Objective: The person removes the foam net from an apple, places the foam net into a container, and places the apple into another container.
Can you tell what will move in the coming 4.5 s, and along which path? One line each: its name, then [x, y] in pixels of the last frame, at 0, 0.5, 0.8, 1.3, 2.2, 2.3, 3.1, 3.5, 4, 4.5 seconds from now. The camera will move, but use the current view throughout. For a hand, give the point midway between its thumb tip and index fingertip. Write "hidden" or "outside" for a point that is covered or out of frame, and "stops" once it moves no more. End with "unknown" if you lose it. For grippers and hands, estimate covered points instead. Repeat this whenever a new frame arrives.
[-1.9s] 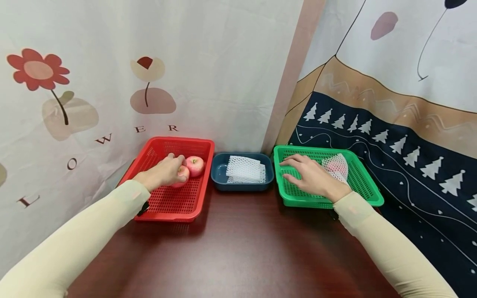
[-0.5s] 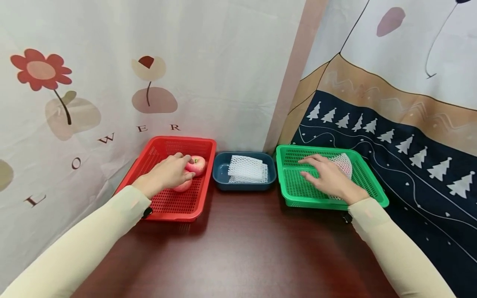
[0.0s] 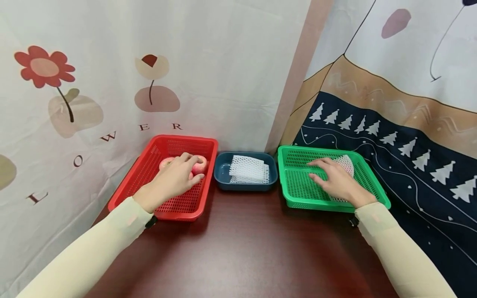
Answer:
pink-red apple: [344, 168] [344, 168] [344, 168] [344, 168] [344, 168] [344, 168] [344, 168] [344, 168] [334, 169] [332, 169]
white foam net: [344, 165] [344, 165] [344, 165] [344, 165] [344, 165] [344, 165] [344, 165] [344, 165] [327, 170] [324, 169]
left hand: [195, 170] [209, 179] [215, 183] [232, 188] [264, 188] [267, 187] [289, 184] [289, 183] unknown
right hand: [303, 170] [309, 169] [311, 168] [318, 162] [324, 159] [325, 159] [327, 161] stops

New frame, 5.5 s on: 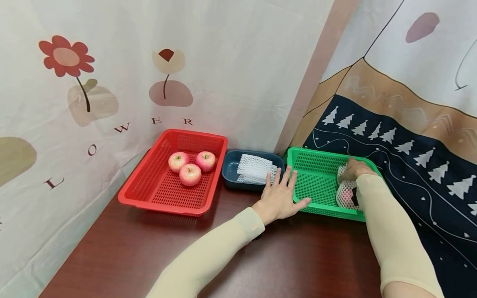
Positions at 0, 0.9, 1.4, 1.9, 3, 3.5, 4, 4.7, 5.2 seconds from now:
pink-red apple: [345, 174] [343, 166] [334, 164] [324, 162] [314, 167] [310, 170] [305, 174] [293, 179] [282, 187]
white foam net: [343, 173] [340, 165] [332, 163] [322, 161] [312, 166] [308, 170] [304, 174] [292, 178] [280, 186]
right hand: [340, 172] [336, 162] [330, 160] [319, 161] [306, 167] [302, 169] [297, 173] [284, 178] [271, 186]

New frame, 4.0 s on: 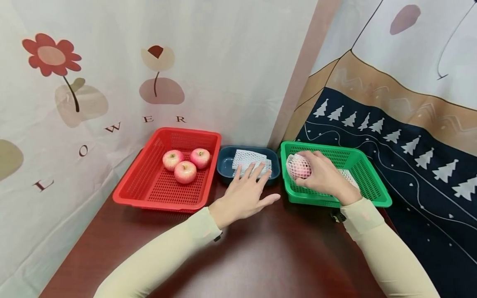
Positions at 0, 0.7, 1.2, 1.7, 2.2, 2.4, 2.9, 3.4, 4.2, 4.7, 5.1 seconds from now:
pink-red apple: [299, 167] [288, 172] [276, 180] [266, 190] [259, 200] [258, 205] [257, 209] [257, 210] [259, 205] stops
white foam net: [297, 166] [286, 171] [275, 179] [265, 189] [258, 199] [256, 204] [255, 208] [255, 209] [257, 204] stops
left hand: [268, 184] [244, 181] [236, 183] [234, 190] [234, 195] [234, 197] [239, 202] [238, 204] [235, 201] [240, 201] [243, 202]
right hand: [291, 166] [278, 172] [266, 180] [256, 189] [250, 200] [248, 205] [248, 209] [246, 212] [248, 206] [245, 204] [243, 205]

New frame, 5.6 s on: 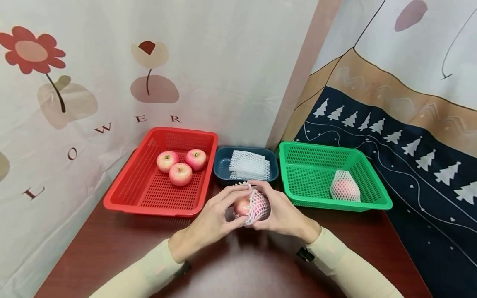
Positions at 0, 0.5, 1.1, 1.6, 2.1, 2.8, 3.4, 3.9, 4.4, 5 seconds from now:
pink-red apple: [249, 206] [246, 205] [237, 201] [235, 199] [233, 199] [233, 197] [230, 195] [227, 195] [224, 196] [223, 197]
white foam net: [257, 205] [257, 205] [253, 201] [248, 200] [251, 199] [260, 196] [265, 192] [264, 185] [254, 168] [239, 155]
left hand: [244, 206] [244, 206] [237, 202] [236, 201] [234, 200] [233, 198] [232, 198] [229, 197] [225, 198] [224, 198]
right hand: [242, 203] [241, 201] [244, 201] [250, 202] [254, 199] [263, 194] [269, 189] [269, 181] [260, 164] [241, 149]

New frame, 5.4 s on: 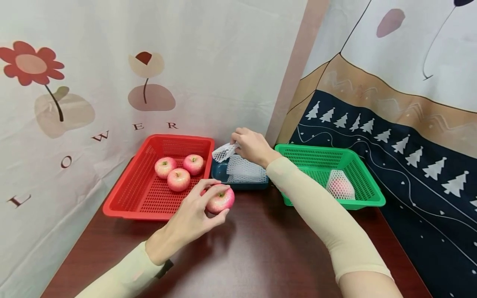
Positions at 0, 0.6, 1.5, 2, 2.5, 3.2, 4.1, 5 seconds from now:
pink-red apple: [220, 199] [218, 200] [218, 199] [214, 194] [207, 189] [196, 181] [183, 172] [165, 173]
white foam net: [224, 152] [222, 161] [223, 169] [227, 167] stops
left hand: [221, 200] [220, 201] [218, 200] [215, 195] [207, 189] [193, 179] [181, 172] [160, 170]
right hand: [227, 147] [221, 163] [225, 178] [226, 171] [228, 166] [230, 171] [246, 176] [273, 171]

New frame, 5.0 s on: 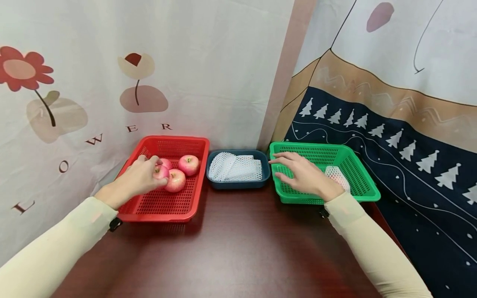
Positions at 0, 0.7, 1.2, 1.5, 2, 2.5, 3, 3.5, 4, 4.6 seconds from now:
pink-red apple: [158, 175] [147, 185] [145, 189] stops
left hand: [155, 171] [146, 181] [144, 187] [144, 186] [155, 172] [175, 168] [199, 169] [224, 174] [245, 182] [266, 185]
right hand: [267, 169] [285, 163] [293, 159] [296, 158] [297, 157] [303, 157] [308, 160] [310, 167] [312, 171] [317, 177]

